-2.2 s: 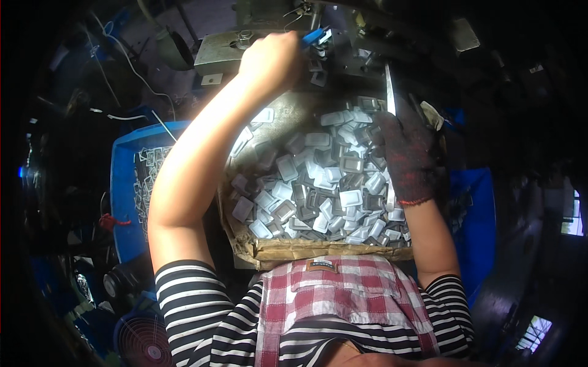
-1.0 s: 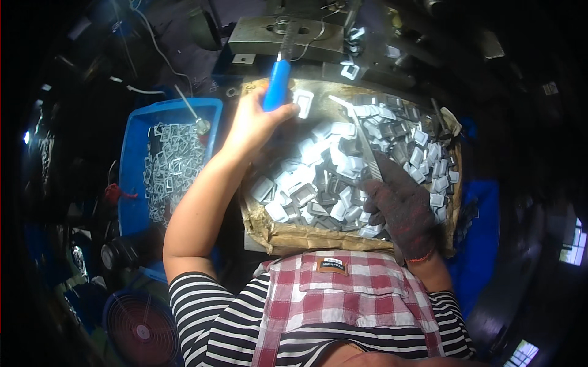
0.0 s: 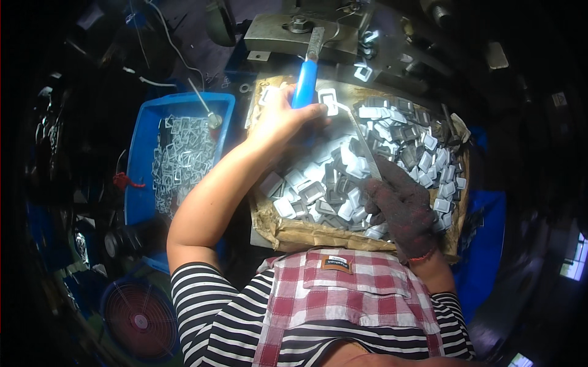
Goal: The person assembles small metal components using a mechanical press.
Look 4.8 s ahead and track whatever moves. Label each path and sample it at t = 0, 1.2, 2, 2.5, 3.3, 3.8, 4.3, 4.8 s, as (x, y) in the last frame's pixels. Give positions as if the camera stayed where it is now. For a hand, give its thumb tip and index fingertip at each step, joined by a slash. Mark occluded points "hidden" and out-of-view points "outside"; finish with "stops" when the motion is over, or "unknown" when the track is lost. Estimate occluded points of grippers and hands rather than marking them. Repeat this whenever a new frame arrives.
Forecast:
blue utility knife: (309, 70) (349, 121) (308, 64) (369, 55) (328, 123) (310, 48) (311, 56) (318, 56)
long bent metal tweezers: (365, 149) (440, 119) (371, 143) (445, 127) (438, 116) (384, 140) (378, 140) (380, 142)
small rectangular metal blank: hidden hidden (327, 95) (426, 77) hidden hidden hidden hidden
small rectangular metal blank: hidden hidden hidden hidden hidden (324, 84) (339, 86) (345, 88)
left hand: (325, 106)/(313, 99) (323, 139)/(315, 130) (331, 99)/(317, 94) (354, 64)/(343, 56) (304, 135)/(306, 120) (327, 89)/(313, 84) (337, 92)/(322, 89) (340, 94)/(329, 87)
right hand: (374, 185)/(373, 160) (433, 136)/(436, 119) (377, 181)/(374, 157) (439, 145)/(444, 119) (431, 137)/(434, 117) (389, 178)/(387, 157) (382, 179)/(381, 156) (381, 176)/(383, 156)

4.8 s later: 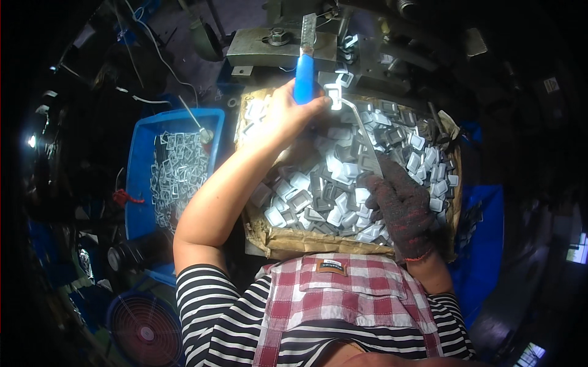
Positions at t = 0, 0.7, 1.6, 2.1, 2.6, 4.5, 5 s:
blue utility knife: (305, 66) (351, 58) (321, 108) (300, 85) (297, 100) (244, 114) (251, 97)
long bent metal tweezers: (369, 147) (423, 123) (425, 113) (419, 151) (443, 166) hidden (392, 151)
small rectangular metal blank: (333, 96) (408, 74) hidden hidden hidden hidden hidden
small rectangular metal blank: hidden hidden hidden hidden hidden (267, 133) (271, 120)
left hand: (329, 102)/(318, 96) (333, 67)/(328, 63) (299, 125)/(296, 107) (297, 109)/(287, 90) (295, 113)/(285, 100) (269, 131)/(271, 125) (276, 123)/(268, 116)
right hand: (372, 181)/(374, 160) (417, 145)/(418, 127) (417, 128)/(421, 111) (415, 187)/(413, 165) (445, 193)/(440, 170) (362, 145)/(358, 118) (392, 186)/(393, 154)

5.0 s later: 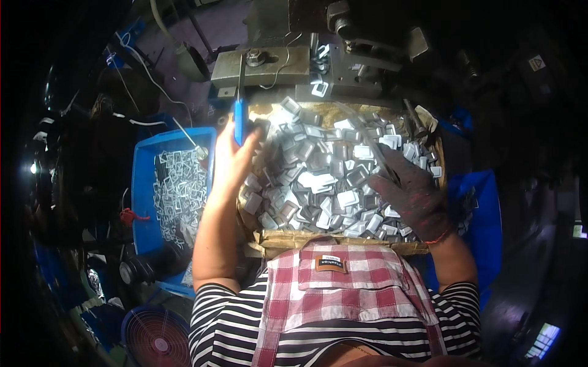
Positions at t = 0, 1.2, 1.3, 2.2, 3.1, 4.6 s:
blue utility knife: (240, 110) (292, 103) (285, 104) (318, 84) (279, 94) (325, 71)
long bent metal tweezers: (372, 147) (346, 166) (347, 164) (395, 108) (348, 152) (397, 106)
left hand: (265, 131)/(257, 125) (296, 133)/(292, 128) (287, 129)/(280, 128) (296, 97)/(298, 83) (303, 118)/(297, 115) (311, 89)/(300, 82)
right hand: (374, 179)/(374, 149) (363, 196)/(355, 172) (367, 197)/(358, 171) (390, 124)/(394, 105) (357, 184)/(356, 161) (389, 122)/(391, 101)

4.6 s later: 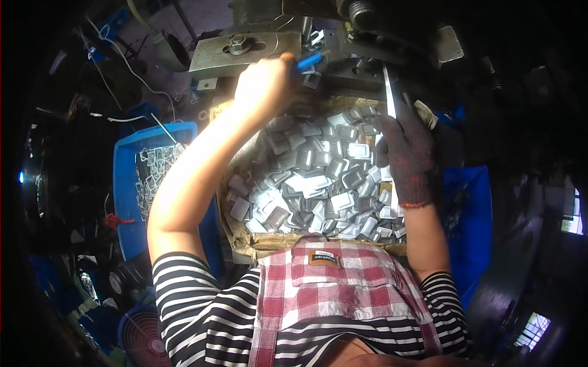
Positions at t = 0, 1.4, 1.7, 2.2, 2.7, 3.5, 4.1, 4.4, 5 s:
blue utility knife: (311, 61) (250, 105) (258, 106) (269, 103) (312, 50) (258, 88) (261, 85) (270, 96) (309, 58)
long bent metal tweezers: (390, 103) (334, 162) (333, 158) (343, 152) (398, 108) (398, 117) (331, 158) (325, 168) (389, 121)
small rectangular metal blank: hidden (279, 117) (285, 118) (297, 111) (366, 68) hidden hidden hidden hidden
small rectangular metal blank: hidden hidden hidden hidden hidden hidden (281, 115) (277, 128) (370, 72)
left hand: (296, 81)/(284, 73) (271, 126)/(266, 126) (280, 126)/(278, 126) (280, 123)/(269, 120) (297, 70)/(290, 67) (259, 114)/(253, 101) (286, 117)/(275, 108) (273, 130)/(273, 115) (290, 62)/(290, 59)
right hand: (382, 120)/(384, 96) (345, 193)/(340, 166) (347, 194)/(340, 164) (356, 186)/(349, 158) (397, 130)/(399, 108) (392, 141)/(392, 120) (342, 189)/(338, 163) (336, 198)/(331, 169) (388, 144)/(387, 118)

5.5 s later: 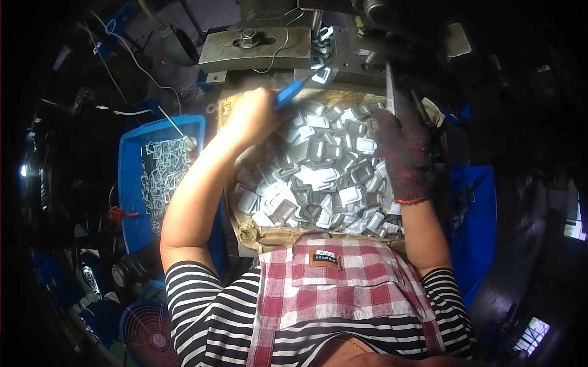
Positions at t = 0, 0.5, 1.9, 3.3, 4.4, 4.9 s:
blue utility knife: (291, 91) (144, 126) (305, 84) (328, 56) (267, 81) (266, 89)
long bent metal tweezers: (390, 99) (385, 145) (383, 146) (408, 126) (383, 139) (343, 155)
left hand: (288, 118)/(274, 105) (155, 134)/(142, 128) (301, 106)/(289, 94) (309, 66)/(302, 65) (274, 113)/(264, 101) (294, 112)/(286, 105)
right hand: (381, 114)/(388, 90) (383, 173)/(380, 154) (381, 176)/(383, 153) (403, 154)/(410, 122) (382, 172)/(382, 147) (350, 189)/(349, 163)

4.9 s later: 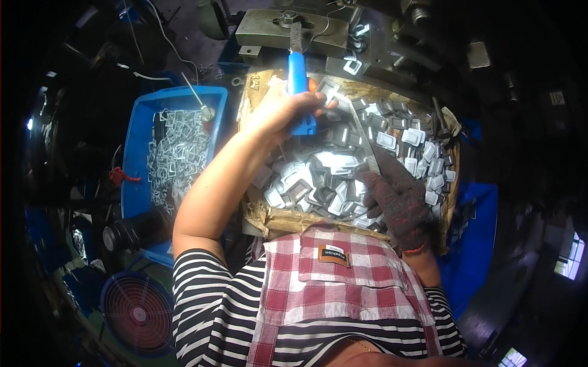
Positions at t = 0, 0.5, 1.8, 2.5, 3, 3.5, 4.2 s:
blue utility knife: (297, 68) (300, 54) (295, 52) (307, 68) (316, 64) (358, 39) (358, 33)
long bent metal tweezers: (365, 145) (403, 135) (420, 121) (373, 138) (364, 146) (424, 106) (418, 102)
small rectangular metal blank: (327, 91) (377, 85) hidden hidden hidden hidden hidden
small rectangular metal blank: hidden hidden (318, 80) (332, 90) (325, 94) hidden hidden
left hand: (322, 94)/(314, 87) (308, 74)/(291, 78) (317, 83)/(306, 77) (328, 96)/(318, 93) (325, 97)/(319, 92) (337, 43)/(334, 45) (329, 52)/(331, 44)
right hand: (368, 179)/(368, 154) (400, 167)/(400, 145) (414, 151)/(419, 126) (374, 177)/(375, 151) (370, 180)/(368, 154) (415, 123)/(423, 100) (407, 114)/(414, 96)

